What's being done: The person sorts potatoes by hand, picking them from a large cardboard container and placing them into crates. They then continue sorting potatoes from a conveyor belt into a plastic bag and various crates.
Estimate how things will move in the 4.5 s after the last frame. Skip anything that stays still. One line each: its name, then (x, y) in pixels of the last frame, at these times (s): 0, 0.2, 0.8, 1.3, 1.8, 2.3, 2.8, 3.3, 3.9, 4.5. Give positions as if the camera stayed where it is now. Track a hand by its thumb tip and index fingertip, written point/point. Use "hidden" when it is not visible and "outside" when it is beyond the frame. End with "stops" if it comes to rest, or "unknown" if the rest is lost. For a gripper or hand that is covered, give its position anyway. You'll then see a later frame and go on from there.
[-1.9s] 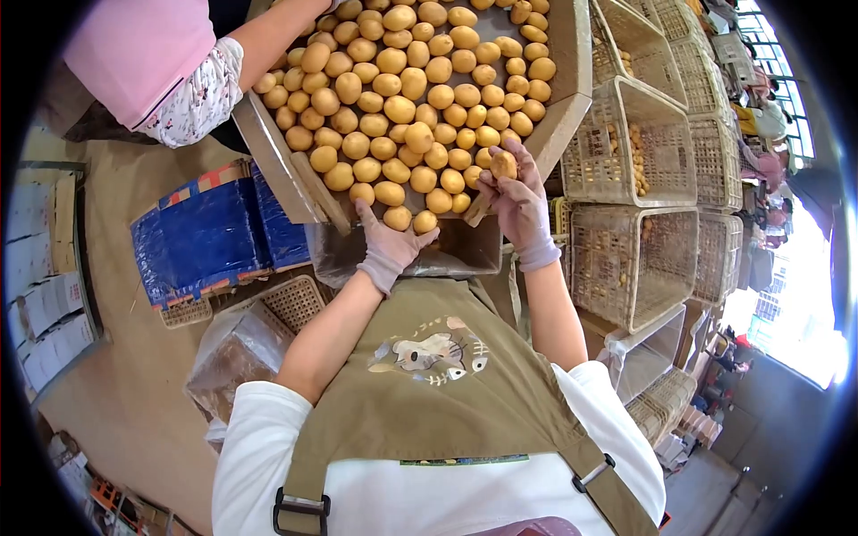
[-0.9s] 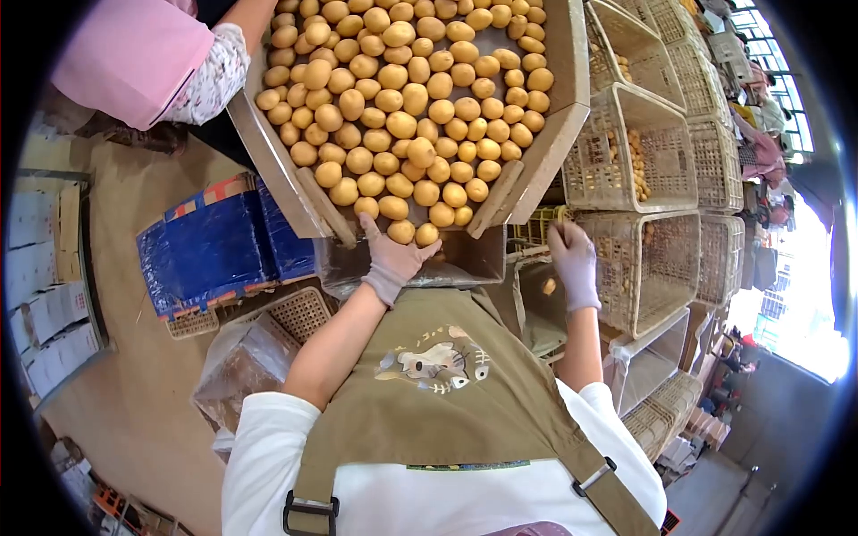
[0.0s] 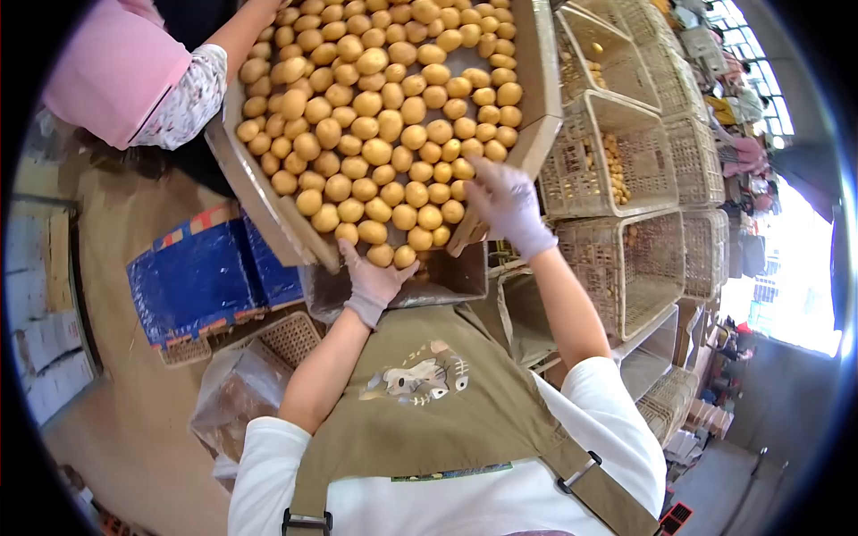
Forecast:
left hand: (339, 236)/(390, 221) (339, 236)/(384, 227) (339, 242)/(378, 230) (345, 242)/(379, 229) (342, 240)/(376, 224) (358, 249)/(373, 242) (348, 242)/(371, 238) (340, 239)/(375, 233) (354, 243)/(378, 225) (339, 239)/(376, 218)
right hand: (469, 185)/(471, 162) (431, 251)/(426, 227) (420, 183)/(419, 163) (416, 108)/(412, 93) (480, 169)/(499, 136) (428, 215)/(430, 195) (411, 216)/(408, 195) (396, 216)/(394, 199) (311, 211)/(307, 195) (336, 246)/(318, 212)

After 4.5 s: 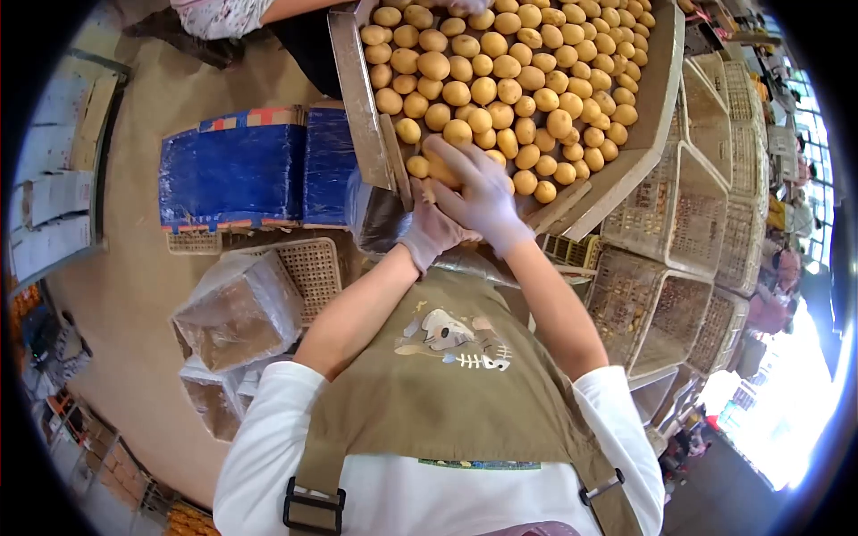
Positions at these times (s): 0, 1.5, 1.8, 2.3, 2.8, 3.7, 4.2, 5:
yellow potato: hidden hidden hidden hidden hidden (492, 134) (564, 175) hidden
left hand: (421, 180)/(467, 173) (420, 177)/(451, 186) (429, 188)/(444, 189) (440, 192)/(452, 195) (419, 180)/(451, 186) (421, 179)/(452, 186) (433, 191)/(448, 192) (437, 181)/(458, 184)
right hand: (437, 184)/(437, 143) (509, 204)/(518, 176) (514, 187)/(521, 164) (486, 202)/(489, 179) (485, 215)/(492, 176) (478, 147)/(501, 123) (506, 213)/(515, 189) (497, 196)/(496, 180)

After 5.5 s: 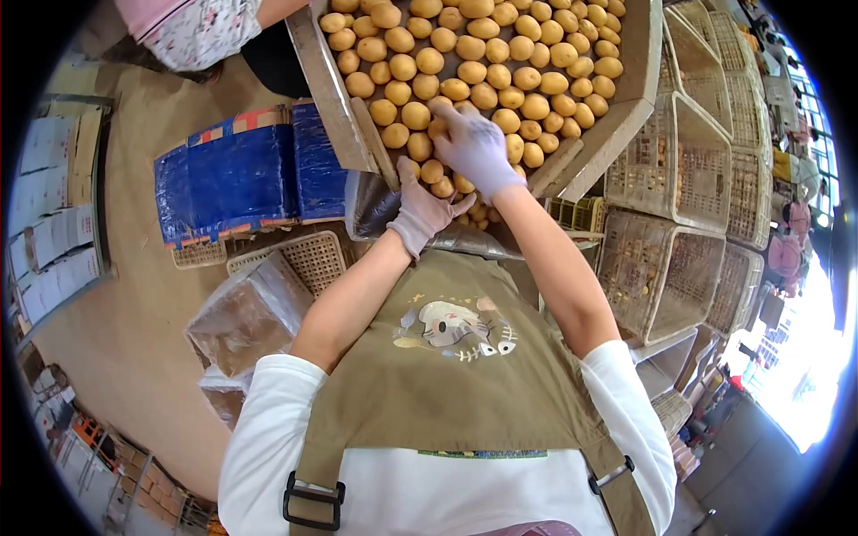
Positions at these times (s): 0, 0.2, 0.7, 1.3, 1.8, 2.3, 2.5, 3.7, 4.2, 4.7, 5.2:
yellow potato: hidden hidden (549, 84) (549, 84) (549, 84) (559, 80) (568, 104) (579, 154) (821, 270) hidden hidden
left hand: (400, 154)/(447, 156) (400, 156)/(445, 160) (396, 154)/(437, 156) (414, 161)/(428, 168) (393, 154)/(430, 160) (399, 156)/(445, 156) (404, 154)/(447, 154) (412, 151)/(454, 150) (412, 152)/(455, 150) (411, 153)/(449, 154) (409, 153)/(444, 155)
right hand: (441, 134)/(437, 110) (428, 125)/(429, 111) (489, 147)/(478, 126) (498, 153)/(509, 122) (492, 164)/(498, 123) (556, 87)/(569, 72) (563, 118)/(579, 88) (592, 151)/(570, 131) (777, 275)/(817, 290) (579, 148)/(585, 120) (483, 179)/(484, 135)

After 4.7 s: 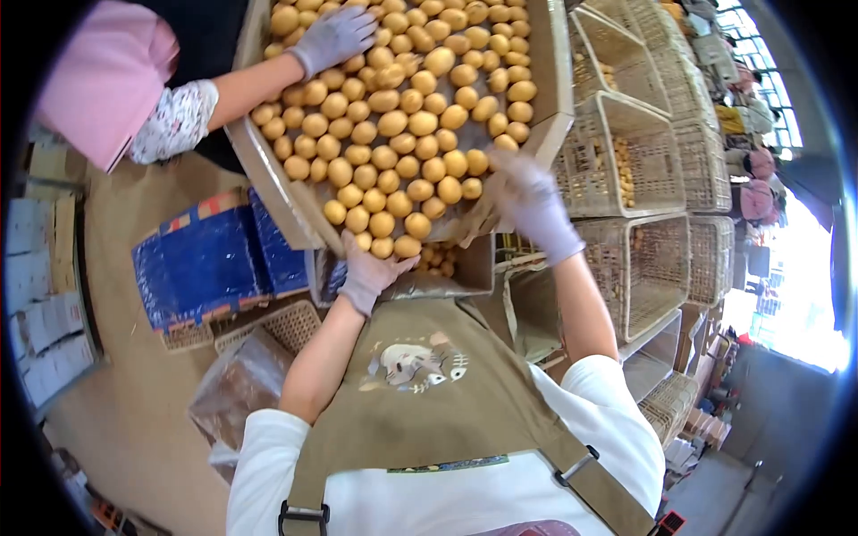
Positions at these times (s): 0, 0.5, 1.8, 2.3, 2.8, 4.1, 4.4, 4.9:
handful of yellow potatoes: hidden hidden hidden hidden (400, 104) (518, 281) hidden hidden
left hand: (352, 221)/(388, 213) (349, 221)/(384, 215) (340, 224)/(380, 218) (360, 224)/(380, 231) (341, 225)/(386, 215) stops
right hand: (494, 183)/(493, 156) (420, 231)/(412, 190) (430, 192)/(431, 165) (423, 162)/(429, 147) (398, 128)/(398, 100) (532, 231)/(538, 207) (417, 162)/(405, 146) (408, 124)/(405, 104)

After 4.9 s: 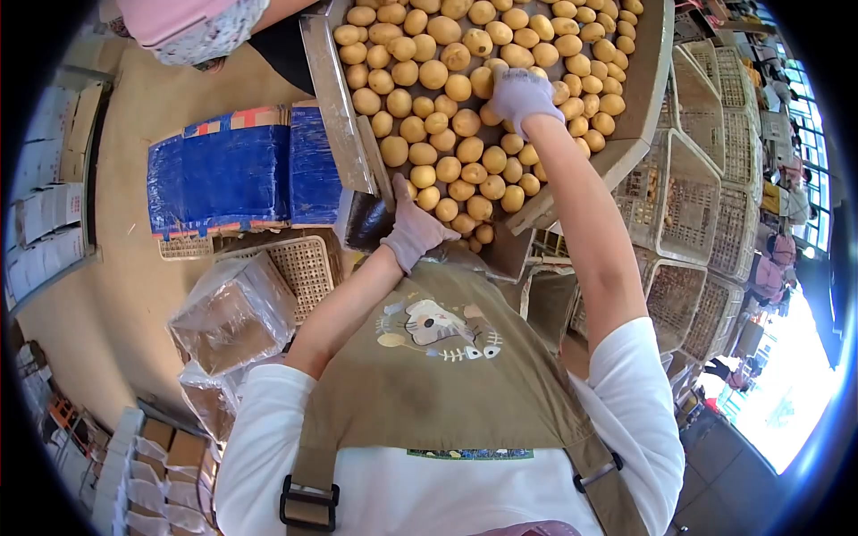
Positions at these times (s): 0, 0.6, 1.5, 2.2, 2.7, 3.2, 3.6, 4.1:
yellow potato: (493, 113) (580, 289) hidden hidden hidden hidden hidden hidden
yellow potato: hidden hidden (464, 44) (576, 270) hidden hidden hidden hidden
yellow potato: hidden hidden hidden hidden hidden (467, 69) (516, 142) hidden
left hand: (396, 170)/(446, 175) (395, 169)/(449, 173) (391, 172)/(444, 173) (469, 223)/(439, 169) (460, 216)/(419, 168) (465, 222)/(412, 170) (466, 221)/(411, 167) (398, 169)/(445, 169)
right hand: (500, 97)/(500, 75) (572, 286)/(580, 264) (442, 93)/(437, 48) (571, 277)/(583, 255) (386, 72)/(393, 54) (462, 91)/(467, 61) (504, 155)/(522, 121) (567, 184)/(577, 161)

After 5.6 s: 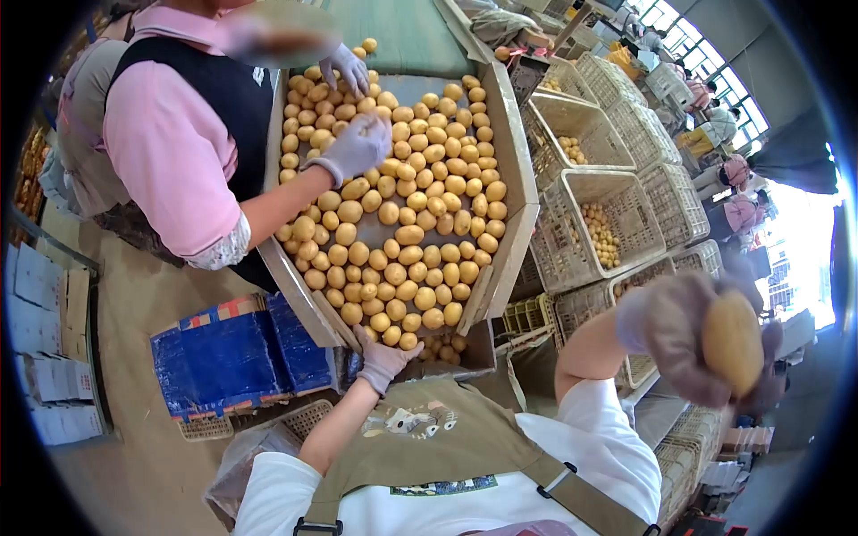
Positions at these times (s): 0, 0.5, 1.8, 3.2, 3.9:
left hand: (354, 321)/(393, 310) (354, 324)/(392, 314) (358, 326)/(386, 328) (355, 318)/(384, 316) (362, 323)/(392, 319)
right hand: (729, 341)/(775, 307) (499, 252)/(509, 228) (500, 266)/(503, 245) (500, 265)/(503, 240) (497, 267)/(496, 243)

